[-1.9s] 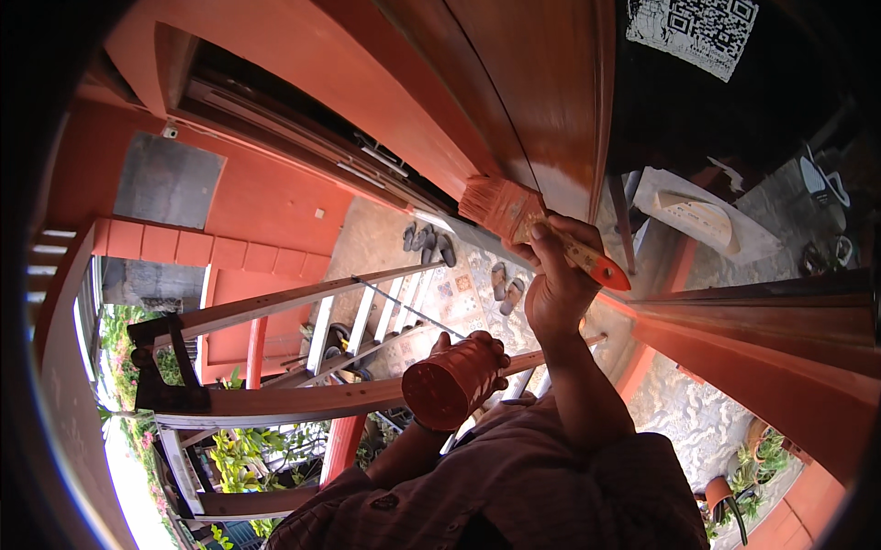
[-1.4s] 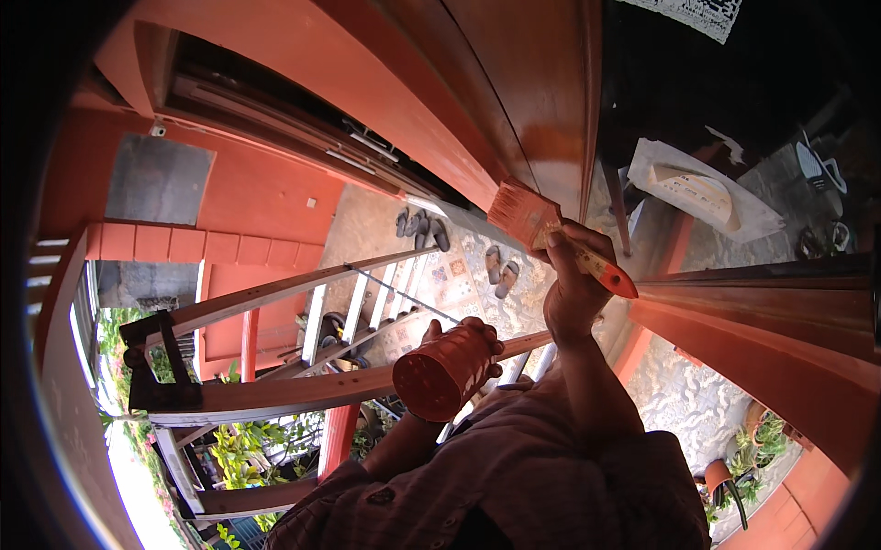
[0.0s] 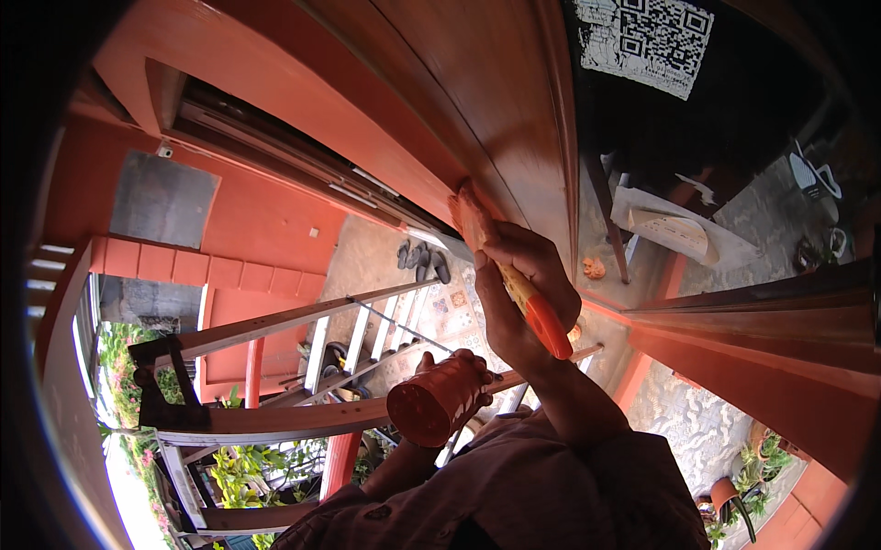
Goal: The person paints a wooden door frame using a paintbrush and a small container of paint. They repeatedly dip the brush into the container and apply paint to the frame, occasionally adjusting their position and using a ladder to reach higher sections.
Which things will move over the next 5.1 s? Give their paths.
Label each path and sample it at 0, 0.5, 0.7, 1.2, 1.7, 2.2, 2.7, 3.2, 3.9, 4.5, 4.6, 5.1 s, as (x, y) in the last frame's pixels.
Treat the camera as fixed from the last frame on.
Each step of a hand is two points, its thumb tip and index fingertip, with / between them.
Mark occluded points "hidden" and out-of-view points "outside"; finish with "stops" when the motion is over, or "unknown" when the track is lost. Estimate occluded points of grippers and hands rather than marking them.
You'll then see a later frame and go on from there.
paintbrush with orange-tipped wooden handle: (507, 268) (490, 254) (483, 247) (452, 218) (345, 86) outside (351, 105) (345, 248) (112, 73) (301, 169) (426, 249) (473, 231)
small red paint cup: (435, 399) (432, 397) (433, 396) (434, 399) (436, 399) (436, 400) (432, 403) (445, 397) (494, 399) (493, 391) (498, 391) (501, 395)
left hand: (418, 353)/(463, 357) (415, 351)/(458, 356) (415, 351)/(459, 356) (417, 353)/(460, 357) (419, 355)/(461, 359) (419, 355)/(459, 358) (415, 359)/(456, 362) (425, 352)/(465, 356) (462, 358)/(496, 368) (456, 353)/(485, 359) (460, 352)/(488, 358) (467, 353)/(489, 362)
right hand: (482, 259)/(492, 244) (462, 248)/(472, 232) (450, 236)/(460, 216) (396, 203)/(400, 165) (251, 90)/(230, 29) unknown

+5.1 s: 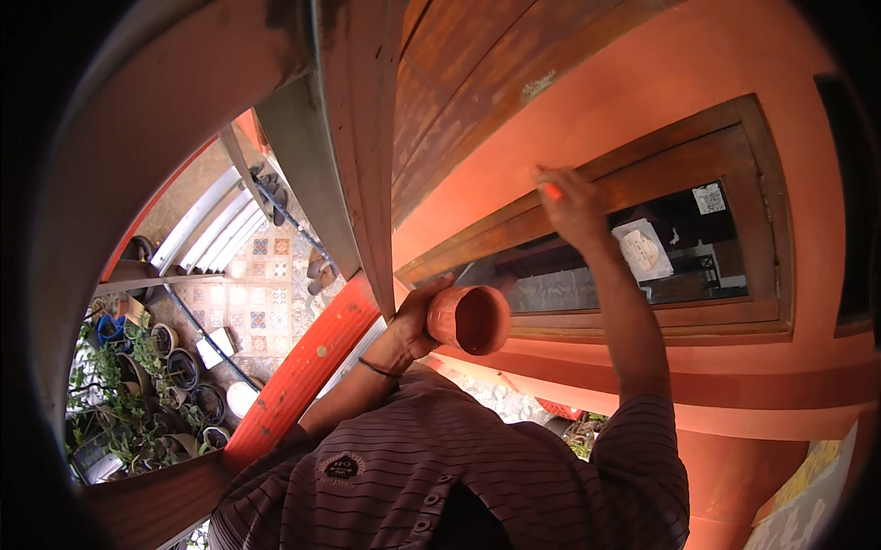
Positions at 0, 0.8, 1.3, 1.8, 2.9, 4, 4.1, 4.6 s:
paintbrush with orange-tipped wooden handle: (548, 186) (485, 172) (654, 41) (778, 33) (797, 86) (800, 66) hidden hidden
right hand: (540, 193)/(540, 178) (490, 179)/(485, 174) (638, 31)/(637, 26) (763, 27)/(768, 6) (773, 78)/(781, 67) (781, 65)/(781, 55) (792, 49)/(793, 39) (771, 20)/(766, 5)

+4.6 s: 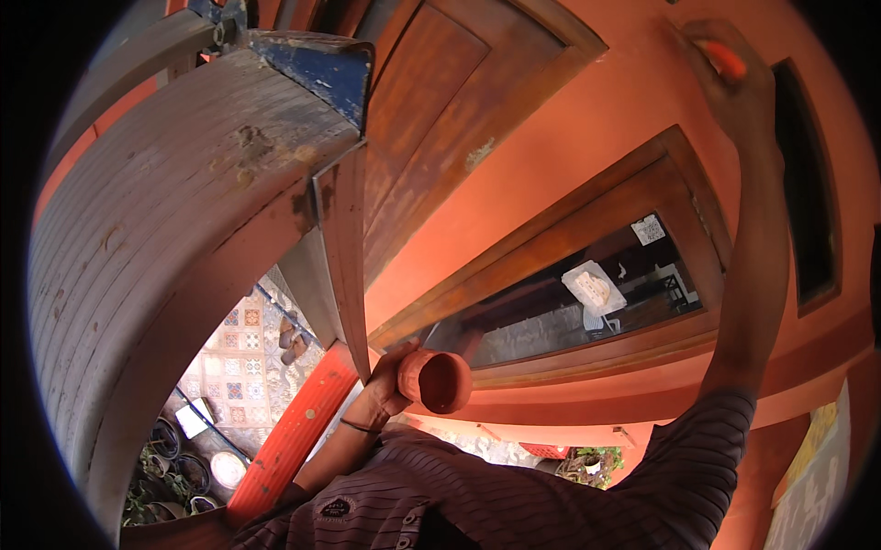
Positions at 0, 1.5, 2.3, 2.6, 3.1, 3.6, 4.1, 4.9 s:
paintbrush with orange-tipped wooden handle: (706, 49) (490, 247) (491, 197) (412, 295) (527, 192) (723, 46) (620, 102) (765, 6)
small red paint cup: (436, 381) (433, 383) (433, 392) (429, 407) (417, 391) (417, 385) (422, 386) (425, 385)
left hand: (408, 337)/(431, 348) (409, 339)/(433, 354) (407, 344)/(435, 360) (408, 357)/(437, 373) (396, 346)/(426, 362) (397, 344)/(428, 357) (407, 347)/(420, 356) (410, 346)/(426, 358)
right hand: (691, 53)/(686, 39) (489, 243)/(490, 239) (492, 199)/(487, 194) (410, 293)/(410, 289) (513, 192)/(517, 189) (712, 43)/(710, 36) (626, 102)/(616, 88) unknown

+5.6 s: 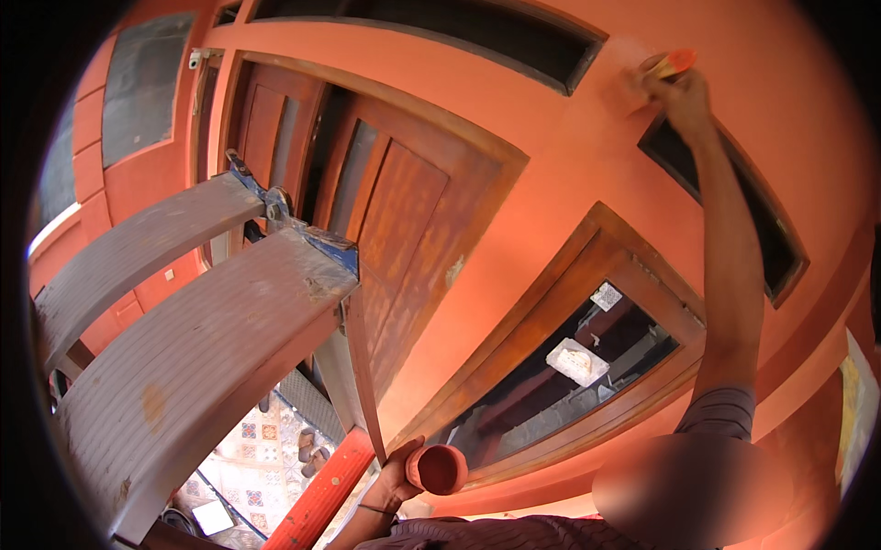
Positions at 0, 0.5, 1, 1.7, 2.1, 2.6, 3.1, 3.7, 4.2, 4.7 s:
paintbrush with orange-tipped wooden handle: (652, 71) (600, 168) (651, 122) (666, 90) (629, 91) (594, 153) (591, 217) (586, 148) (711, 241) (627, 207)
small red paint cup: (436, 469) (432, 472) (430, 468) (434, 470) (434, 472) (430, 470) (418, 466) (411, 463) stops
left hand: (419, 438)/(433, 444) (413, 438)/(431, 447) (407, 436)/(431, 444) (415, 438)/(431, 446) (410, 438)/(431, 446) (410, 438)/(430, 446) (397, 433)/(424, 443) (393, 433)/(428, 445) (389, 435)/(427, 446) (386, 435)/(426, 446)
right hand: (640, 78)/(640, 72) (596, 169)/(594, 155) (643, 125)/(640, 119) (668, 91)/(662, 80) (621, 98)/(618, 94) (580, 155)/(580, 148) (586, 213)/(584, 207) (603, 156)/(602, 147) (706, 228)/(711, 223) (623, 206)/(628, 196)

